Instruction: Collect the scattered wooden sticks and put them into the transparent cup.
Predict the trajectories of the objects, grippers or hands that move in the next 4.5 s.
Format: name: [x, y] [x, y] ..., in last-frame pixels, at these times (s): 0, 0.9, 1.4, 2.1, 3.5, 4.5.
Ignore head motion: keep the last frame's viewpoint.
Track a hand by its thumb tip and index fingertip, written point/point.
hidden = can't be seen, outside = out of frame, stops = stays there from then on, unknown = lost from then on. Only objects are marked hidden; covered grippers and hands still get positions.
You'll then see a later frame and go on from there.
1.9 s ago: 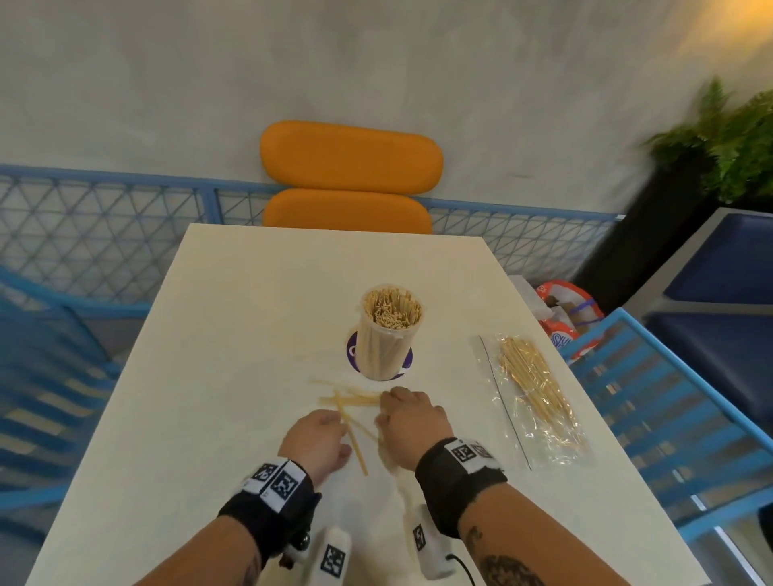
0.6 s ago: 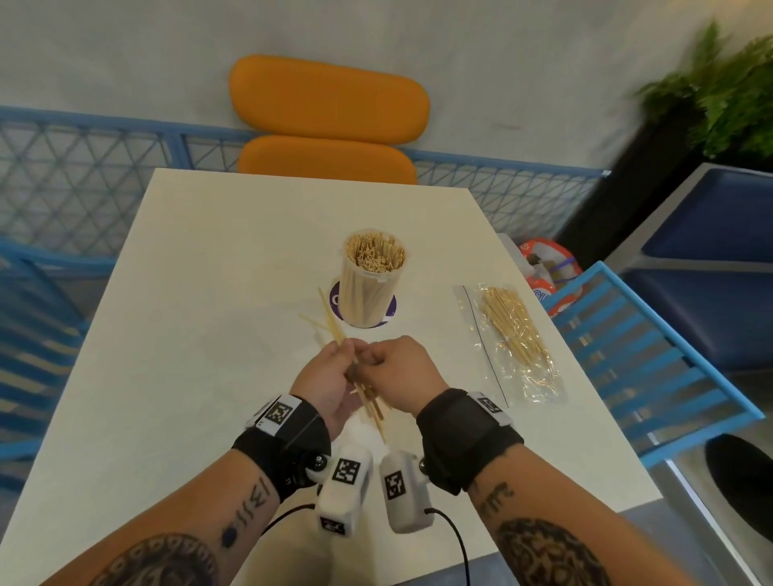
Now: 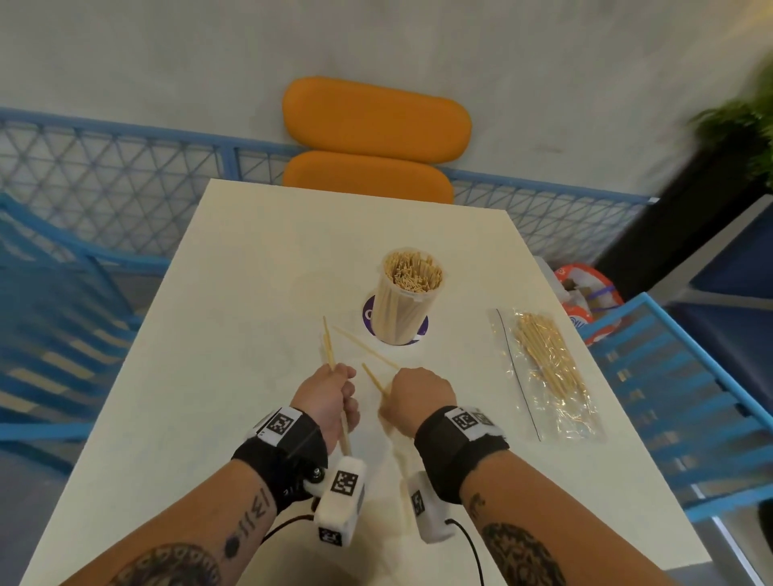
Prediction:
small bunch of wooden sticks: [336, 384] [328, 375] [345, 376] hidden [457, 215] hidden
left hand: [341, 372]/[354, 376] [332, 369]/[344, 370] [354, 365]/[365, 370] [401, 370]/[413, 361] [453, 222]/[463, 227] [430, 294]/[398, 242]
right hand: [392, 399]/[400, 403] [400, 358]/[400, 363] [388, 391]/[402, 399] [401, 324]/[391, 297] [455, 199]/[450, 185] [428, 262]/[411, 260]

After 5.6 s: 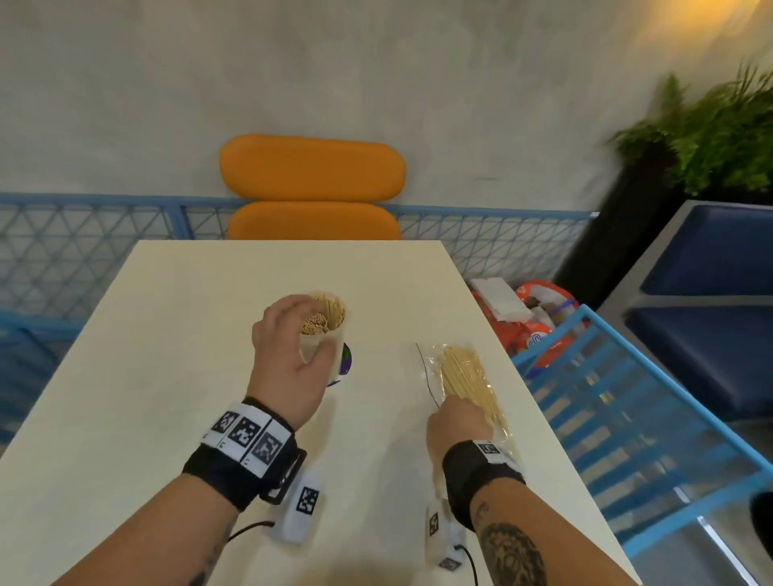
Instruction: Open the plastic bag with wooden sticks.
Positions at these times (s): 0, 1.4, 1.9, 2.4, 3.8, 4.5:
clear zip bag of wooden sticks: [467, 396] [364, 541] [406, 501] [418, 450] [426, 473] [398, 487]
left hand: [324, 341]/[328, 309] [391, 463]/[388, 467] [383, 416]/[376, 438] [383, 352]/[375, 365] [370, 432]/[371, 424] [330, 418]/[342, 417]
right hand: [447, 418]/[445, 415] [377, 425]/[379, 443] [401, 406]/[404, 434] [395, 380]/[407, 399] [436, 433]/[436, 436] [403, 502]/[425, 480]

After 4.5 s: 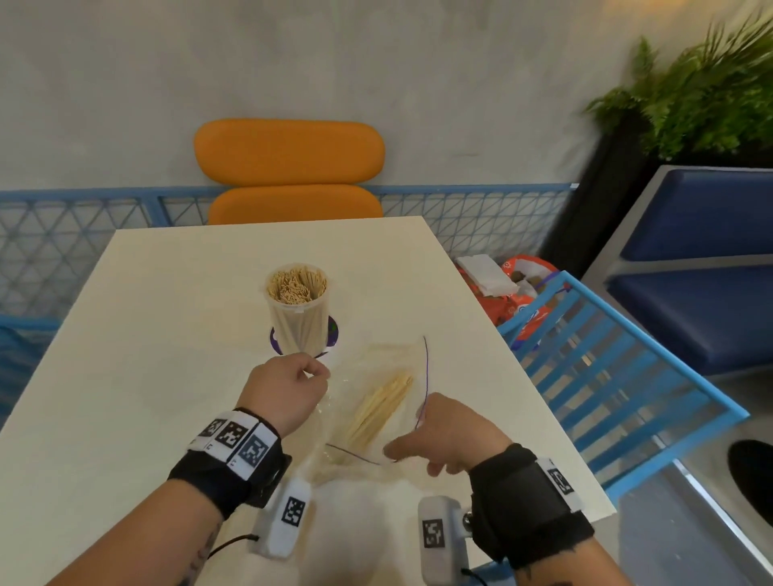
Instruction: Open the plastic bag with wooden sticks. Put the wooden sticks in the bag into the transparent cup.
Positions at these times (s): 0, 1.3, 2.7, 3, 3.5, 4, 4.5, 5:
clear zip bag of wooden sticks: [372, 408] [308, 379] [290, 378] [289, 378] [291, 377] [292, 378] [294, 376] [299, 386]
few wooden sticks: hidden hidden [328, 224] [314, 244] [302, 267] hidden hidden hidden
left hand: [317, 380]/[329, 378] [261, 340]/[264, 352] [256, 330]/[254, 346] [255, 330]/[255, 347] [255, 329]/[254, 349] [256, 329]/[253, 346] [254, 327]/[250, 346] [256, 341]/[257, 356]
right hand: [390, 450]/[412, 432] [301, 393]/[308, 389] [320, 234]/[308, 224] [308, 249]/[301, 240] [313, 259]/[307, 226] [312, 258]/[305, 225] [312, 272]/[296, 254] [305, 385]/[302, 384]

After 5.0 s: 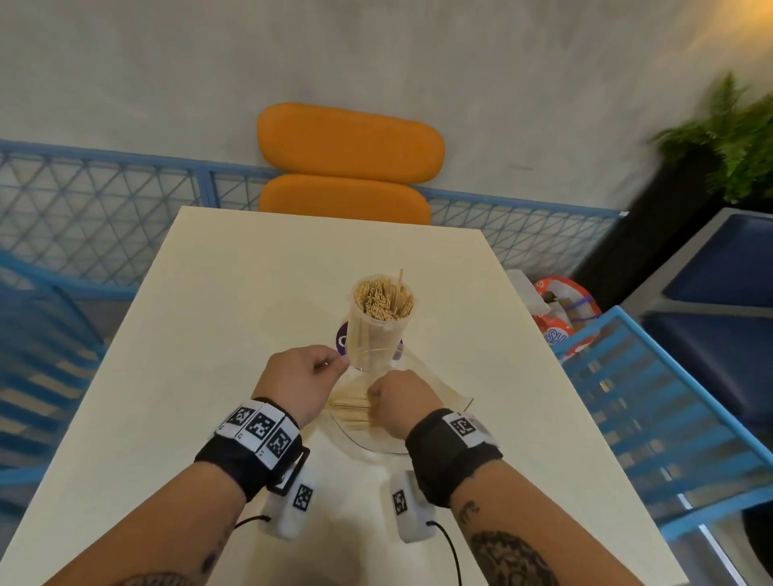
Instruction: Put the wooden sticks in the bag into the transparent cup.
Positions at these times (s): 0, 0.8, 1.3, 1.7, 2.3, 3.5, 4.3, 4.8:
clear zip bag of wooden sticks: [384, 408] [387, 411] [389, 400] [381, 398] [378, 396] [393, 395] stops
few wooden sticks: hidden hidden [401, 348] [429, 242] [399, 268] hidden hidden hidden
right hand: [379, 404]/[372, 399] [384, 405]/[382, 408] [399, 355]/[410, 364] [423, 253]/[418, 246] [404, 263]/[410, 254] [389, 258]/[371, 240] [405, 288]/[394, 269] [405, 305]/[391, 299]

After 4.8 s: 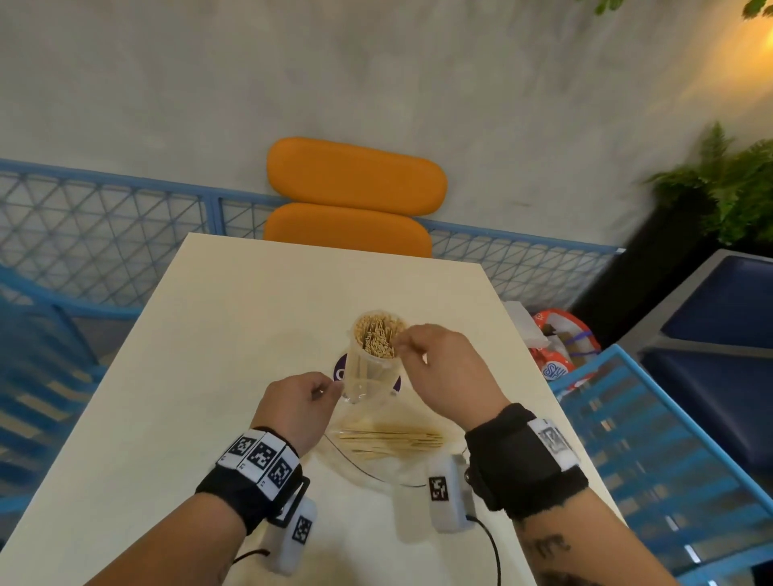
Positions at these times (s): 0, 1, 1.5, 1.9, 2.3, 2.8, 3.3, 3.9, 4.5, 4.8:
few wooden sticks: hidden hidden [438, 349] [433, 291] [407, 313] [390, 319] hidden hidden hidden hidden
left hand: [339, 379]/[335, 403] [342, 384]/[338, 403] [342, 385]/[339, 405] [342, 384]/[339, 401] [341, 384]/[337, 403] [342, 383]/[339, 402] [338, 381]/[338, 399] [340, 383]/[335, 405] [344, 393]/[341, 413] [339, 396]/[337, 414]
right hand: [405, 345]/[391, 338] [400, 433]/[394, 435] [439, 339]/[433, 325] [439, 283]/[431, 272] [405, 307]/[402, 308] [398, 326]/[398, 292] [371, 330]/[382, 297] [366, 352]/[380, 320] [387, 442]/[374, 433] [387, 441]/[384, 443]

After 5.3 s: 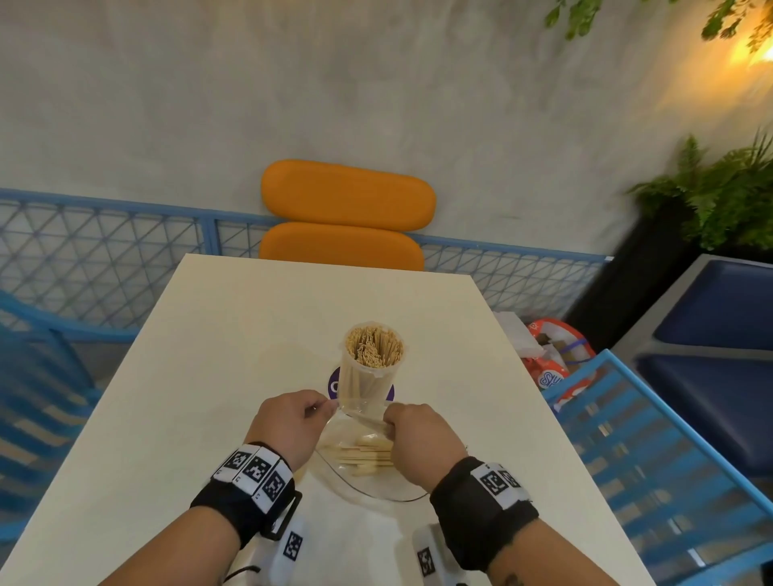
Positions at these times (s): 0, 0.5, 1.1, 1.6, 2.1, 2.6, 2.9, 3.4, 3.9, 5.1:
clear zip bag of wooden sticks: [374, 452] [382, 443] [379, 446] [367, 444] [371, 441] [379, 440] [379, 440] [381, 443] [386, 445] [388, 439]
few wooden sticks: [380, 426] [399, 386] [419, 284] [390, 322] [379, 329] hidden hidden hidden hidden hidden
right hand: [400, 429]/[391, 431] [401, 379]/[386, 381] [421, 284]/[409, 276] [394, 312]/[397, 303] [403, 325]/[396, 285] [374, 330]/[365, 309] [366, 345]/[379, 311] [393, 362]/[386, 373] [392, 447]/[383, 450] [400, 384]/[386, 384]

